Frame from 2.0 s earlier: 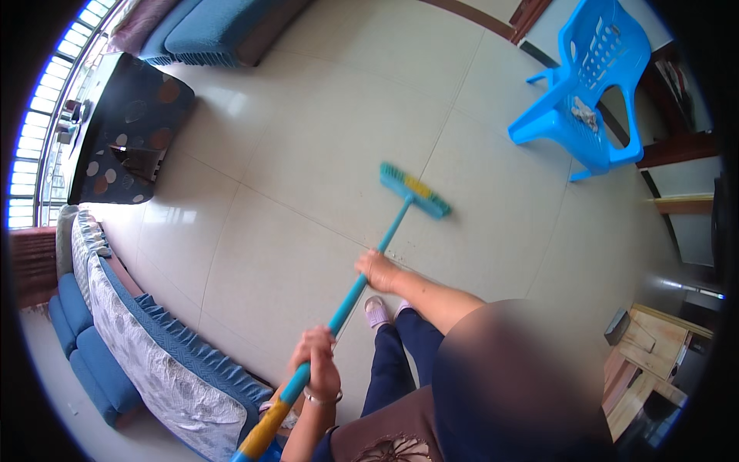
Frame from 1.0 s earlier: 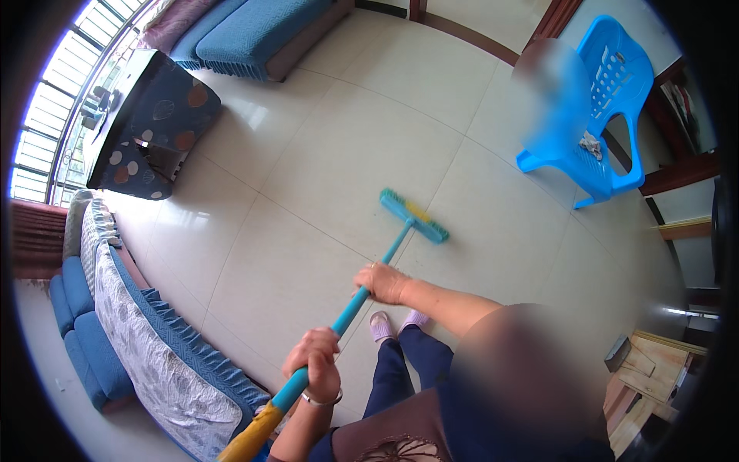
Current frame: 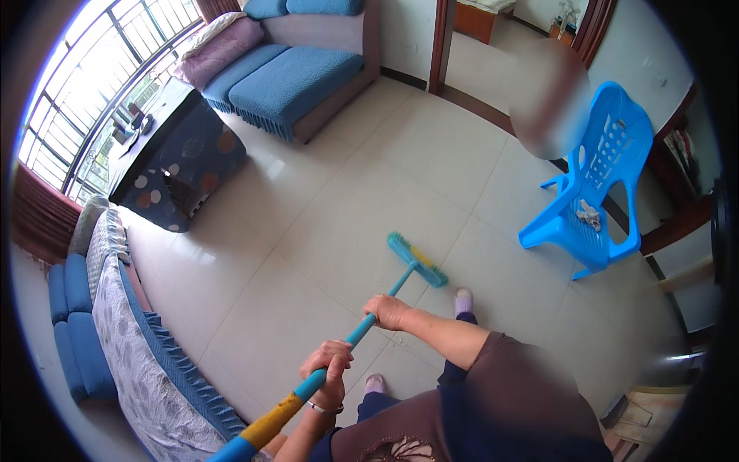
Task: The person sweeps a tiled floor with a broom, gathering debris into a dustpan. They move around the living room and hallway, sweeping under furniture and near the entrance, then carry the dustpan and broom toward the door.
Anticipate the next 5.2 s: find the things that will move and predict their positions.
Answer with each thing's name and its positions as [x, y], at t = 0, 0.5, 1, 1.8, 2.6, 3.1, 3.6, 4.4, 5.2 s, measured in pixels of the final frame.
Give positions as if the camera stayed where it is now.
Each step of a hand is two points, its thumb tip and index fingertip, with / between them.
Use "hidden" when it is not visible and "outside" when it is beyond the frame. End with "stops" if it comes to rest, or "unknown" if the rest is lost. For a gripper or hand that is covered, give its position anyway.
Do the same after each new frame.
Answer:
teal and yellow broom: [376, 314] [423, 196] [423, 275] [424, 338] [426, 371] [422, 389] [453, 372] [450, 339] [452, 350]
left hand: [339, 355]/[343, 368] [431, 207]/[430, 211] [447, 330]/[454, 336] [463, 399]/[474, 400] [477, 417]/[490, 412] [472, 422]/[481, 416] [509, 428]/[514, 424] [492, 410]/[497, 413] [480, 417]/[481, 421]
right hand: [372, 320]/[372, 319] [421, 203]/[420, 204] [427, 313]/[428, 308] [436, 359]/[436, 355] [443, 369]/[440, 366] [425, 377]/[423, 377] [456, 365]/[454, 361] [456, 356]/[455, 343] [447, 369]/[448, 365]

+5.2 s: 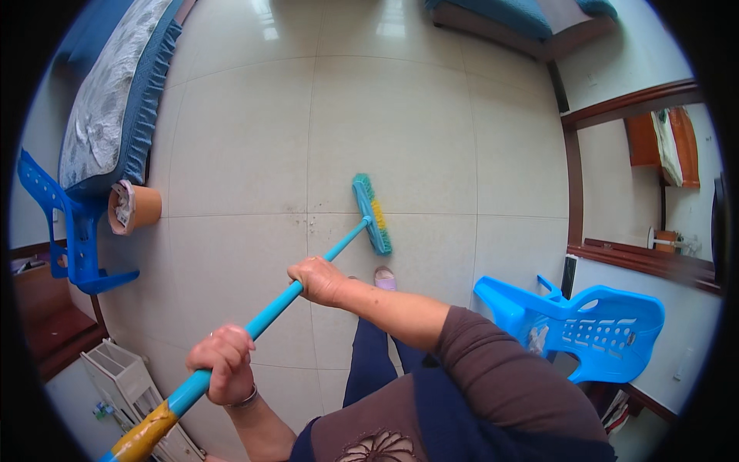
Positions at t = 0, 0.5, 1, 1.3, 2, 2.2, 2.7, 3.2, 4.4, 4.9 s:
teal and yellow broom: [312, 274] [447, 274] [405, 267] [480, 253] [379, 266] [376, 256] [235, 286] [308, 315] [391, 327] [301, 287]
left hand: [227, 366]/[229, 369] [426, 305]/[423, 303] [347, 350]/[333, 352] [462, 270]/[464, 268] [290, 368]/[292, 374] [300, 313]/[303, 316] [144, 326]/[151, 337] [239, 331]/[238, 338] [358, 333]/[357, 332] [164, 303]/[170, 313]
right hand: [296, 285]/[302, 283] [442, 272]/[445, 272] [359, 275]/[363, 275] [473, 252]/[474, 250] [335, 281]/[338, 277] [369, 254]/[371, 254] [247, 285]/[251, 286] [324, 304]/[329, 307] [394, 325]/[395, 324] [280, 271]/[283, 272]

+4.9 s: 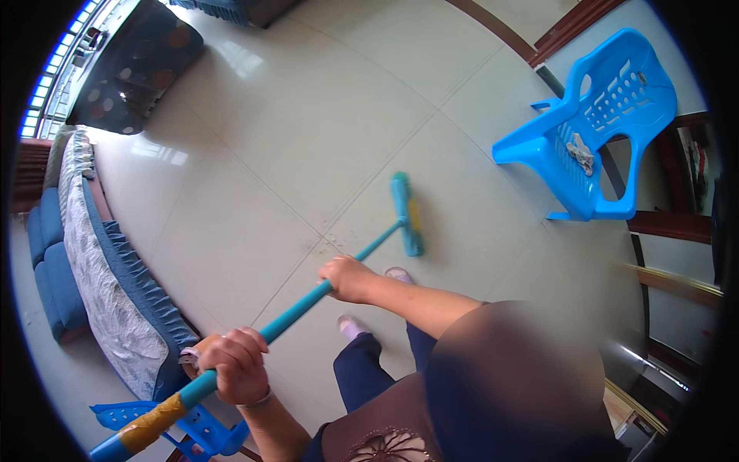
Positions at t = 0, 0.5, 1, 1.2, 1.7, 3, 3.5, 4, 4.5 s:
teal and yellow broom: [338, 276] [344, 296] [238, 329] [259, 333] [264, 269] [240, 246] [237, 307] [240, 238] [288, 280]
left hand: [223, 365]/[242, 375] [283, 332]/[284, 336] [161, 358]/[165, 360] [184, 326]/[182, 329] [205, 237]/[203, 242] [166, 186]/[170, 172] [213, 293]/[212, 290] [143, 159]/[147, 150] [229, 243]/[233, 241]
right hand: [327, 285]/[330, 284] [367, 283]/[367, 283] [261, 310]/[271, 314] [282, 323]/[291, 329] [279, 265]/[280, 273] [264, 209]/[264, 215] [250, 300]/[250, 303] [259, 210]/[260, 209] [308, 269]/[307, 279]

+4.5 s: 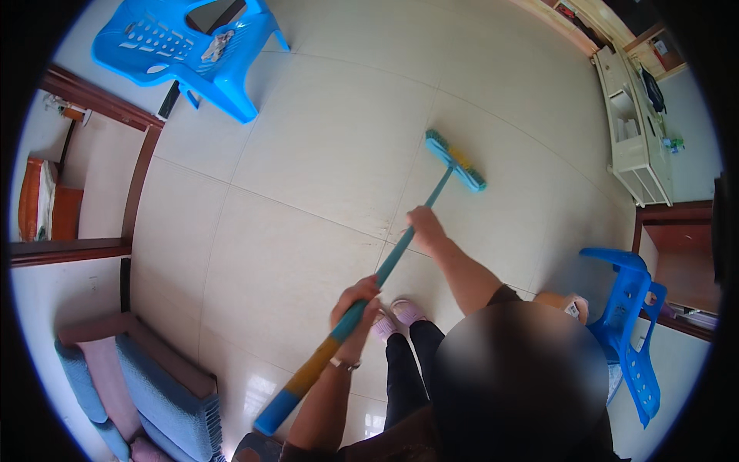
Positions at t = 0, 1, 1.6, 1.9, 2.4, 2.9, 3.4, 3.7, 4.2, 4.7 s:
teal and yellow broom: [409, 234] [405, 104] [388, 111] [384, 80] [354, 48] [405, 151] [375, 210] [433, 237] [453, 242] [469, 89]
left hand: [378, 301]/[374, 297] [396, 130]/[392, 139] [369, 113]/[393, 133] [386, 83]/[399, 88] [360, 43]/[362, 42] [482, 180]/[493, 174] [448, 190]/[452, 185] [561, 230]/[555, 218] [533, 240]/[537, 229] [572, 62]/[588, 88]
right hand: [401, 228]/[411, 225] [403, 116]/[401, 117] [387, 158]/[385, 156] [386, 108]/[386, 107] [354, 59]/[353, 54] [412, 173]/[413, 174] [368, 219]/[361, 222] [430, 237]/[430, 236] [444, 241]/[443, 241] [443, 143]/[423, 133]

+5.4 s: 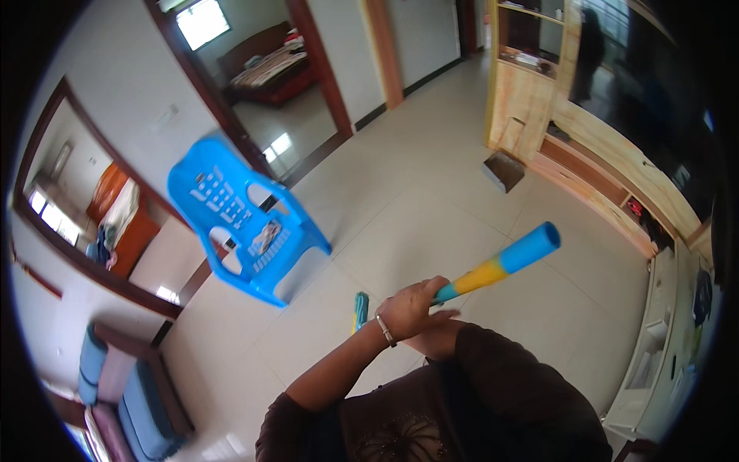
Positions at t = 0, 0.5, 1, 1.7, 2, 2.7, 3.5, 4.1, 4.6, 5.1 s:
teal and yellow broom: [430, 300] [476, 273] [502, 227] [524, 206] [514, 182] [498, 179] [408, 280] [348, 357] [314, 433] [307, 402]
metal dustpan with long wire handle: [503, 171] [503, 171] [503, 171] [503, 171] [501, 176] [507, 189] [458, 322] [418, 382] [389, 423] [385, 432]
left hand: [447, 313]/[447, 286] [407, 237]/[407, 238] [479, 156]/[477, 155] [511, 131]/[511, 130] [512, 135]/[513, 131] [521, 163]/[516, 159] [505, 292]/[507, 299] [417, 412]/[419, 417] [374, 455]/[375, 460] outside
right hand: [377, 317]/[377, 313] [477, 281]/[482, 285] [510, 257]/[515, 264] [517, 218]/[520, 227] [505, 181]/[504, 190] [486, 171]/[481, 178] [410, 258]/[401, 261] [352, 335]/[346, 338] [313, 424]/[312, 428] [305, 383]/[301, 391]

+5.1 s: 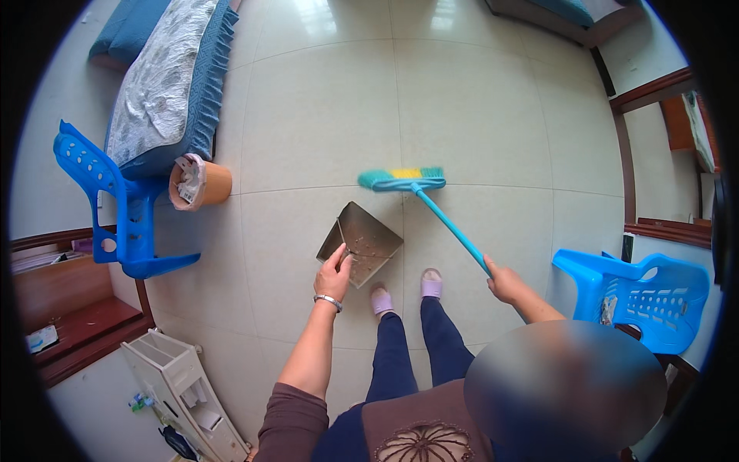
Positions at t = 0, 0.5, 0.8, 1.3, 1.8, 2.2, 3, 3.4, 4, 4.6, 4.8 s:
teal and yellow broom: [470, 247] [461, 243] [450, 276] [449, 284] [453, 295] [456, 276] [443, 238] [436, 252] [440, 237] [434, 252] [425, 273]
metal dustpan with long wire handle: [360, 244] [376, 229] [372, 231] [375, 234] [397, 240] [399, 236] [392, 233] [393, 232] [392, 236] [373, 255] [370, 256]
left hand: [349, 257]/[342, 243] [368, 241]/[363, 225] [367, 242]/[361, 228] [370, 248]/[365, 232] [389, 251]/[382, 235] [389, 247]/[382, 230] [389, 245]/[382, 229] [390, 245]/[383, 229] [381, 256]/[376, 239] [365, 274]/[360, 256] [366, 274]/[361, 256]
right hand: [492, 277]/[487, 256] [469, 275]/[473, 252] [466, 305]/[465, 278] [466, 315]/[465, 289] [465, 325]/[467, 299] [463, 301]/[467, 284] [445, 257]/[452, 237] [441, 272]/[443, 249] [444, 253]/[445, 231] [441, 274]/[439, 251] [430, 286]/[428, 266]

